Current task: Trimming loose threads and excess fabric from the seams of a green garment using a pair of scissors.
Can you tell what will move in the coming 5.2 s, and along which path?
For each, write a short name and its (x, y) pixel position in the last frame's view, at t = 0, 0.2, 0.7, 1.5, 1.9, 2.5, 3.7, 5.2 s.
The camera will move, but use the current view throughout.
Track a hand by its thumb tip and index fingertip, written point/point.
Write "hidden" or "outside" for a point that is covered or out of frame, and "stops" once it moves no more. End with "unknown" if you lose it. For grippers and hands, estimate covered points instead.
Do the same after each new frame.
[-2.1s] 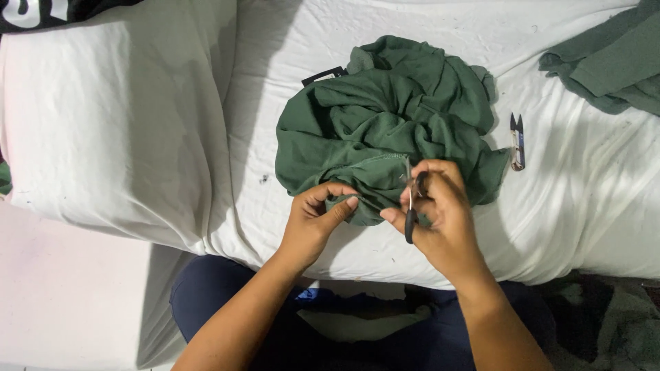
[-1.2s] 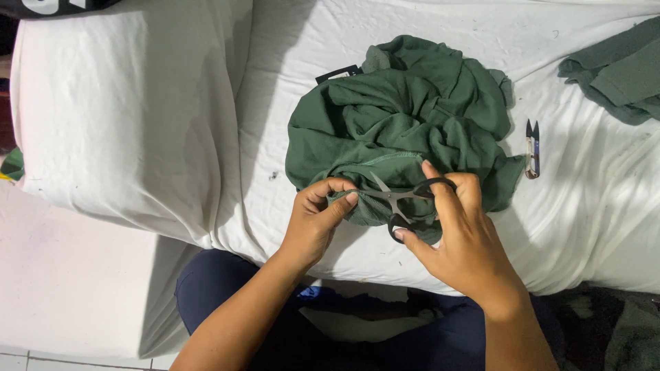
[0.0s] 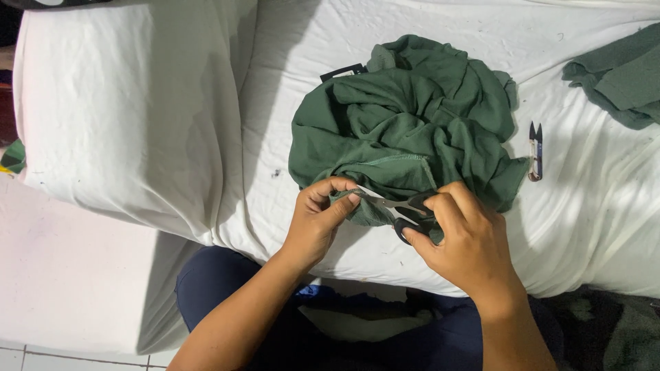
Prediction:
black-handled scissors: (396, 207) (396, 207) (403, 203) (399, 208) (403, 213) (399, 211) (446, 183) (426, 201)
left hand: (357, 196)/(359, 193) (356, 197)/(359, 192) (360, 195)/(361, 191) (361, 195)/(362, 190) (360, 193)/(359, 181) (361, 197)/(359, 186) (349, 180)/(340, 203) (294, 145)/(312, 159)
right hand: (410, 229)/(430, 209) (409, 227)/(430, 210) (410, 219)/(436, 208) (412, 219)/(432, 211) (410, 237)/(428, 223) (408, 234)/(429, 225) (411, 192)/(434, 181) (398, 207)/(430, 185)

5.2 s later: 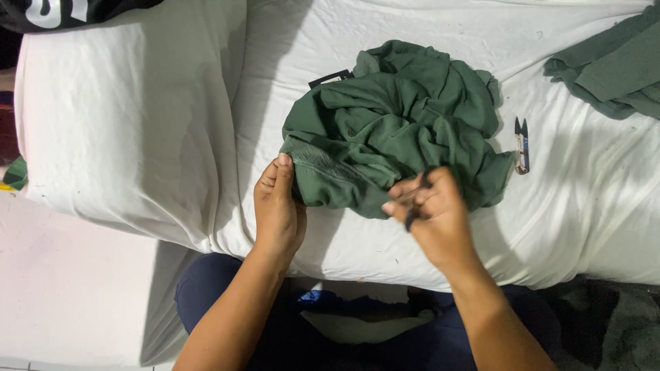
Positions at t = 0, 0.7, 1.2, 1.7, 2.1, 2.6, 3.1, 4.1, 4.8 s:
green garment with hang tag: (394, 132) (394, 133) (394, 129) (396, 130) (392, 132) (395, 133) (396, 134) (405, 133) (408, 135)
black-handled scissors: (415, 200) (470, 176) (395, 222) (512, 192) (563, 177) (553, 168) (570, 168) (397, 209) (464, 176)
left hand: (284, 151)/(302, 164) (341, 185)/(329, 165) (359, 207)/(361, 204) (326, 186)/(322, 170) (292, 168)/(300, 161) (307, 182)/(301, 154) (302, 165)/(294, 142) (356, 209)/(339, 173) (355, 186)/(340, 152)
right hand: (388, 207)/(418, 184) (430, 181)/(457, 171) (371, 224)/(405, 201) (457, 199)/(490, 176) (497, 194)/(524, 172) (492, 181)/(521, 169) (508, 177)/(531, 169) (363, 223)/(400, 197) (423, 191)/(440, 173)

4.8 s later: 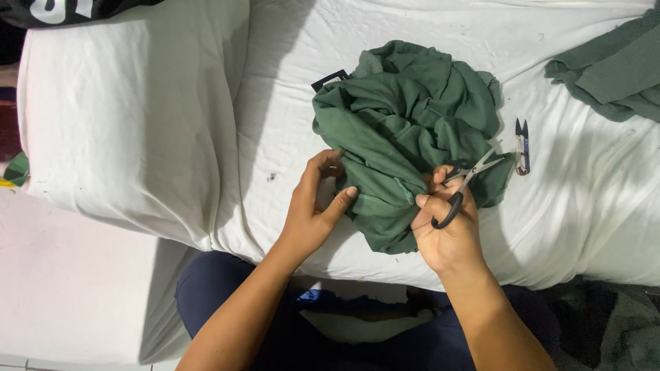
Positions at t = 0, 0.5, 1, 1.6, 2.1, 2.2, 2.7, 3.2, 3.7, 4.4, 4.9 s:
green garment with hang tag: (408, 138) (409, 137) (407, 141) (409, 146) (403, 159) stops
black-handled scissors: (465, 180) (463, 181) (453, 198) (497, 188) (518, 178) (515, 176) (518, 179) (518, 179) (534, 170) (524, 167) (501, 167)
left hand: (355, 189)/(340, 155) (370, 209)/(365, 204) (340, 174)/(328, 149) (330, 161)/(332, 157) (318, 166)/(327, 161) (331, 179)/(328, 160) (333, 183)/(329, 168) (307, 174)/(306, 151) (303, 172)/(278, 143) (320, 182)/(317, 170) (329, 176)/(327, 168)
right hand: (423, 195)/(440, 177) (420, 195)/(438, 180) (410, 218)/(426, 195) (445, 198)/(467, 184) (466, 184)/(491, 180) (468, 180)/(492, 178) (471, 175)/(500, 175) (471, 175)/(501, 175) (486, 174)/(509, 175) (478, 170)/(499, 175) (464, 170)/(483, 170)

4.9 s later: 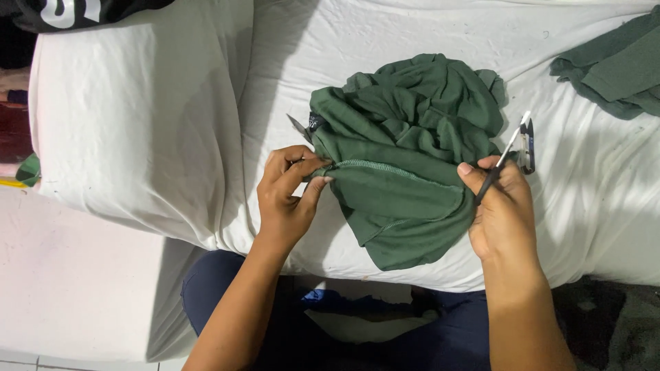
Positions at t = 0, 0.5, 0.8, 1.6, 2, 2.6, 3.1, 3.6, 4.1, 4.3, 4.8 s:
black-handled scissors: (501, 162) (424, 195) (382, 212) (376, 206) (379, 207) (409, 191) (442, 174) (452, 177) (441, 192) (426, 200) (409, 206)
left hand: (330, 171)/(327, 164) (345, 187)/(337, 179) (350, 192)/(346, 184) (350, 193)/(347, 184) (349, 187)/(346, 182) (345, 182)/(341, 176) (312, 163)/(307, 157) (312, 162)/(307, 159) (369, 209)/(372, 210) (367, 204)/(372, 211) (356, 199)/(351, 198)
right hand: (464, 165)/(484, 165) (403, 219)/(438, 161) (378, 239)/(401, 192) (374, 230)/(406, 216) (381, 229)/(407, 218) (398, 210)/(426, 197) (423, 190)/(451, 174) (427, 193)/(454, 175) (415, 204)/(446, 182) (403, 216)/(431, 189) (397, 228)/(417, 200)

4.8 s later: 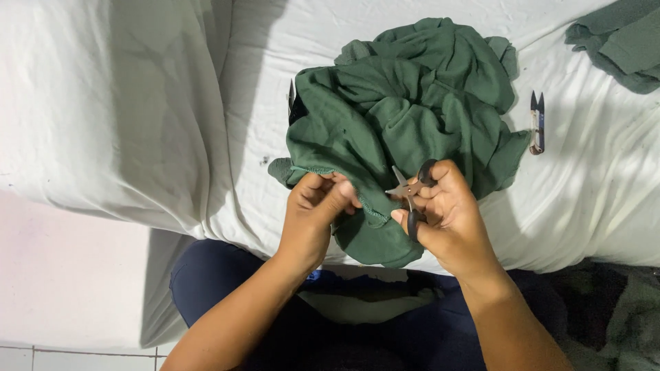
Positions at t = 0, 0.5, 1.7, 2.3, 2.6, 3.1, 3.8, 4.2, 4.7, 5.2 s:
black-handled scissors: (410, 193) (431, 176) (415, 213) (405, 217) (438, 203) (483, 173) (422, 192) (441, 189) (431, 197) (476, 172)
left hand: (352, 186)/(347, 183) (365, 197)/(353, 187) (371, 200)/(369, 206) (373, 204)/(370, 209) (371, 204)/(370, 207) (352, 206)/(350, 207) (351, 188)/(345, 167) (348, 187)/(350, 192) (347, 187)/(350, 197) (336, 170)/(336, 162)
right hand: (397, 216)/(420, 186) (409, 193)/(442, 167) (382, 205)/(418, 192) (379, 203)/(415, 194) (403, 194)/(438, 188) (439, 169)/(477, 163) (394, 202)/(422, 183) (408, 196)/(434, 173) (384, 215)/(421, 180) (435, 178)/(465, 163)

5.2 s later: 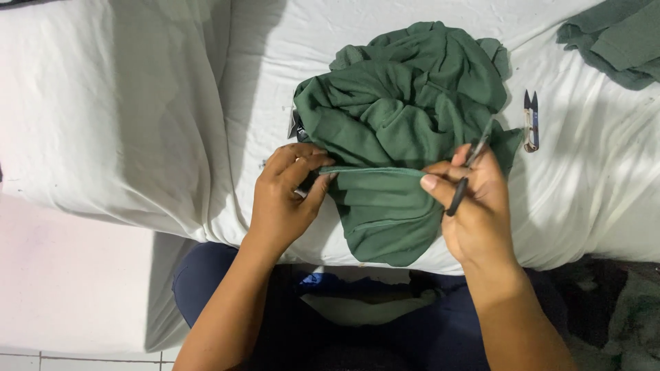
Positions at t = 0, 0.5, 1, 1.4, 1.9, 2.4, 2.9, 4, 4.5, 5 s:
green garment with hang tag: (402, 134) (403, 137) (406, 134) (408, 131) (413, 118) (410, 119) (415, 119) (411, 132) (414, 126) (413, 126)
black-handled scissors: (467, 169) (463, 158) (423, 170) (447, 156) (412, 142) (427, 136) (427, 141) (469, 122) (409, 159) (417, 158)
left hand: (331, 170)/(331, 163) (332, 178)/(331, 174) (378, 177)/(374, 163) (339, 143)/(337, 151) (365, 147)/(360, 122) (354, 147)/(346, 117) (341, 145)/(341, 102) (344, 162)/(355, 147) (363, 175)/(365, 130) (360, 167)/(366, 143)
right hand: (428, 176)/(457, 160) (426, 169)/(454, 157) (391, 172)/(428, 158) (410, 152)/(444, 143) (371, 157)/(408, 128) (391, 146)/(419, 130) (393, 154)/(417, 134) (428, 124)/(460, 119) (377, 161)/(417, 144) (384, 160)/(414, 147)

